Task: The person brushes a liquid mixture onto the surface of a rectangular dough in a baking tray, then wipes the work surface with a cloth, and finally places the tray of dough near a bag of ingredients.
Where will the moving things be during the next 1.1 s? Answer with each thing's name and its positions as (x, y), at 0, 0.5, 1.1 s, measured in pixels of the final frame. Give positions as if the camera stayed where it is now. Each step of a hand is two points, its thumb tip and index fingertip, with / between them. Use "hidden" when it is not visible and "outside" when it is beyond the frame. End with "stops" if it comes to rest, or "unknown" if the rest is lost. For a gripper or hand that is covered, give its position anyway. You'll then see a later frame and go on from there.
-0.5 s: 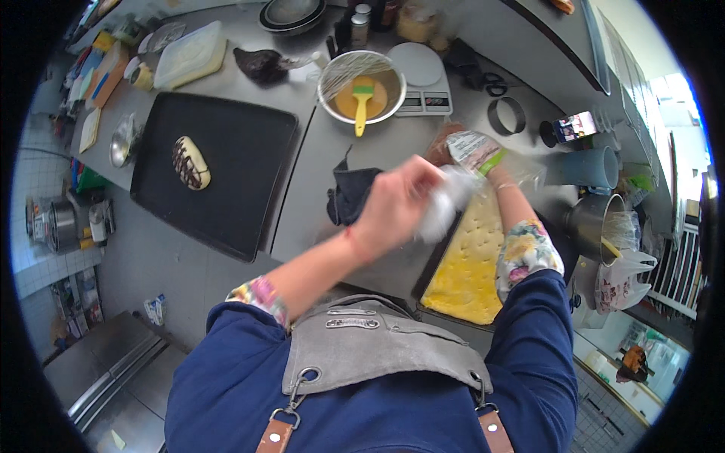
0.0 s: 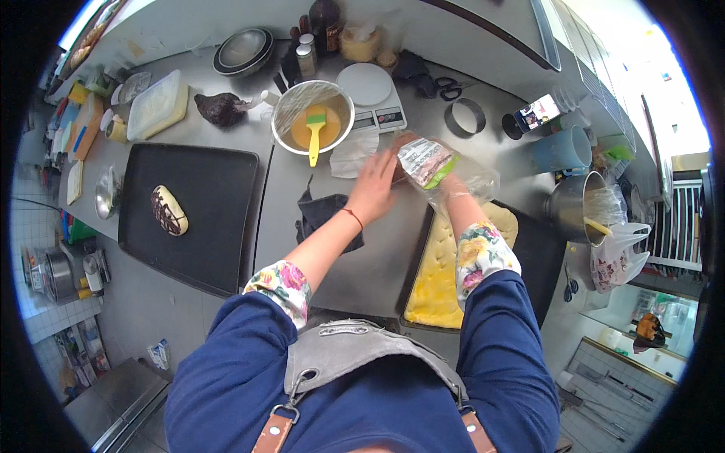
clear plastic ingredient bag with green and white label: (433, 168) (417, 162) (419, 159)
left hand: (393, 192)/(393, 158) (351, 168)/(352, 150) (333, 349)/(343, 337)
right hand: (406, 161)/(405, 152) (412, 159)/(401, 151) (426, 159)/(418, 146)

